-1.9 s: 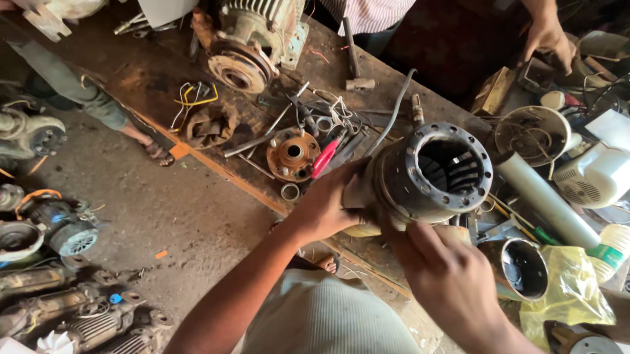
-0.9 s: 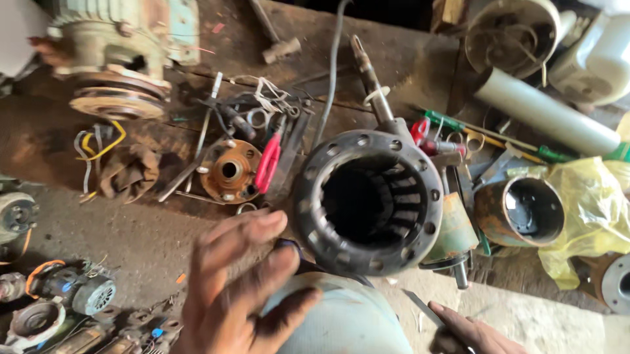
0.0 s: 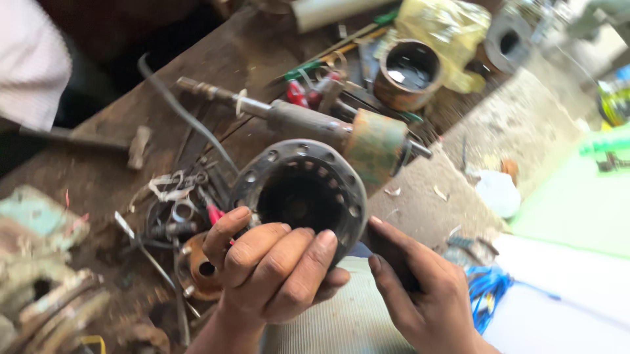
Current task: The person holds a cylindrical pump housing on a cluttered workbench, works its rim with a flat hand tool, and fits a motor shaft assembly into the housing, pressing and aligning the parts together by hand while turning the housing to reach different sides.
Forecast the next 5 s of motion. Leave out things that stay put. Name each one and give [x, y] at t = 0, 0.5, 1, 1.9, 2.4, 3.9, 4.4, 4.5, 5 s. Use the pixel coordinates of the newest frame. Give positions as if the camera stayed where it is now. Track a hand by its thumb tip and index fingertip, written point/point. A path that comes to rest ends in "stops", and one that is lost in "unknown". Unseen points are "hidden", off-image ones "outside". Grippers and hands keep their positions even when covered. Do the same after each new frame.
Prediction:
flat dark metal blade: [391, 254] [367, 259] [371, 232] [369, 232] [384, 226] [377, 227] [368, 203] [357, 181] [370, 233]
left hand: [350, 266]/[327, 241] [339, 257]/[325, 233] [334, 248]/[320, 230] [331, 248]/[318, 232] [331, 247]/[317, 231] [329, 248]/[315, 232] [327, 247]/[314, 233] [327, 246]/[314, 232] [330, 249]/[319, 232]
right hand: [377, 262]/[380, 222] [357, 262]/[374, 229] [362, 232]/[376, 195] [359, 229]/[376, 190] [377, 239]/[391, 208] [373, 220]/[376, 205] [364, 211]/[370, 197] [358, 203]/[363, 190] [361, 244]/[381, 201]

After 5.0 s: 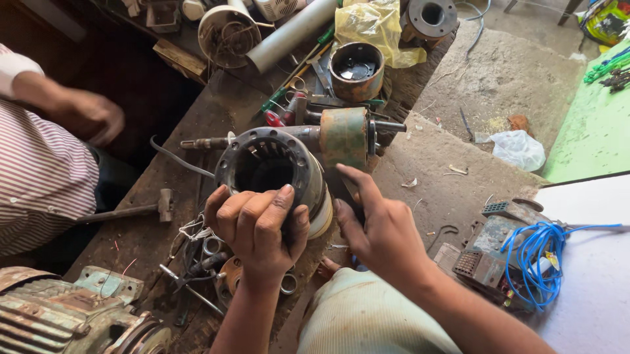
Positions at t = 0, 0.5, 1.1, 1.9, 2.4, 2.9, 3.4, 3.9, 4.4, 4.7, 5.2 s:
flat dark metal blade: [348, 195] [326, 174] [327, 164] [328, 151] [336, 194] [327, 157] [333, 180] [343, 198] [339, 222] [343, 218] [331, 217]
left hand: [302, 203]/[290, 194] [305, 200]/[293, 194] [302, 198]/[291, 194] [301, 201]/[289, 195] [302, 202]/[291, 198] [303, 201]/[291, 195] [297, 206]/[290, 190] [287, 202]/[282, 192] stops
right hand: [344, 206]/[348, 166] [325, 189]/[320, 140] [324, 172]/[307, 133] [327, 171]/[316, 138] [334, 202]/[329, 155] [330, 172]/[316, 143] [339, 202]/[342, 160] [339, 212]/[352, 167] [335, 212]/[339, 159] [338, 209]/[342, 157] [335, 208]/[350, 160]

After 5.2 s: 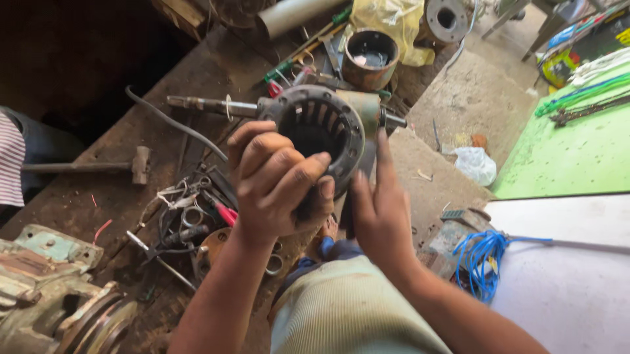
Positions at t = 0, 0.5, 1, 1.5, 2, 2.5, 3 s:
flat dark metal blade: [354, 197] [365, 185] [366, 166] [405, 202] [398, 117] [357, 127] [317, 112]
left hand: [331, 172]/[327, 160] [329, 172]/[326, 162] [327, 174]/[326, 160] [331, 184]/[325, 165] [361, 160]/[332, 162] [369, 154]/[338, 158] [364, 158]/[334, 157]
right hand: [359, 188]/[384, 142] [360, 182]/[374, 127] [361, 162]/[365, 102] [432, 220]/[400, 175] [418, 127]/[404, 99] [383, 132]/[358, 110] [340, 122]/[308, 98]

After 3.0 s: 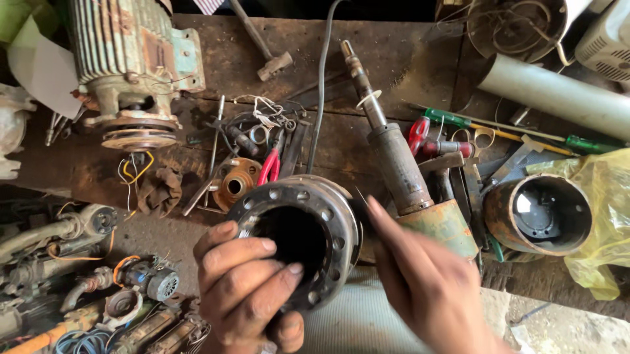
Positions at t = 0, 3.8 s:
right hand: [376, 241]/[371, 196] [305, 183]/[270, 184]

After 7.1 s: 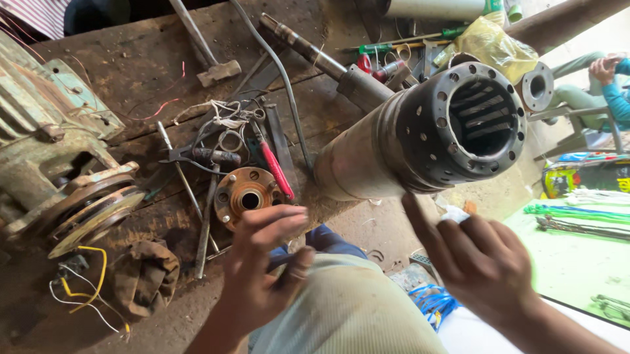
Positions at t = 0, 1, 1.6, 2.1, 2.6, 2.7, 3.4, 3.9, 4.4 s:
cylindrical pump housing with black perforated end: [421, 138] [421, 138] [432, 134] [453, 132] stops
flat dark metal blade: [404, 187] [541, 173] [456, 186] [483, 171] [449, 168] [449, 173] [437, 188] [426, 192] [432, 186]
left hand: [310, 247]/[294, 217] [270, 235]/[252, 208] [450, 190]/[383, 113] [431, 201]/[398, 197] [442, 212]/[447, 204] [436, 209]/[446, 191] [420, 210]/[423, 200] [396, 215]/[405, 205] [393, 215]/[404, 197]
right hand: [437, 219]/[395, 178] [544, 200]/[551, 179] [459, 205]/[465, 180] [481, 176]/[484, 162] [468, 153]/[468, 151] [461, 156]/[462, 156] [450, 173]/[452, 171] [455, 167]/[452, 167] [463, 163]/[458, 159]

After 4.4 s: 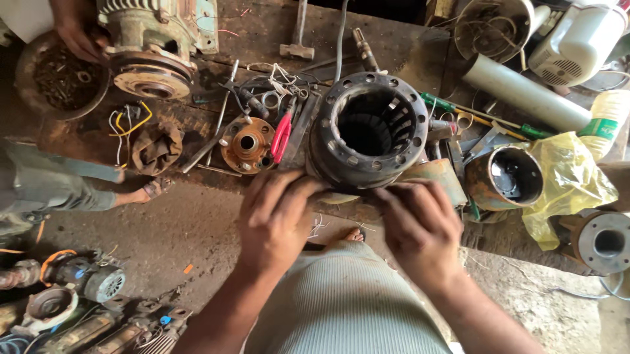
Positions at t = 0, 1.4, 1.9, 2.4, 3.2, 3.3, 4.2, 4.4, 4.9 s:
cylindrical pump housing with black perforated end: [364, 136] [364, 136] [343, 133] [335, 133] [322, 134] [317, 130] [338, 156] [346, 161] [347, 153]
flat dark metal blade: [349, 194] [436, 264] [427, 252] [442, 257] [423, 222] [412, 213] [375, 102] [375, 101] [382, 112]
left hand: [305, 196]/[317, 182] [327, 260]/[318, 259] [386, 170]/[366, 142] unknown
right hand: [396, 199]/[384, 184] [446, 270]/[451, 262] [440, 268]/[447, 259] [454, 278]/[463, 266] [431, 241]/[433, 229] [428, 234]/[429, 215] [398, 113]/[385, 89] [391, 90]/[381, 81] [385, 105]/[384, 97]

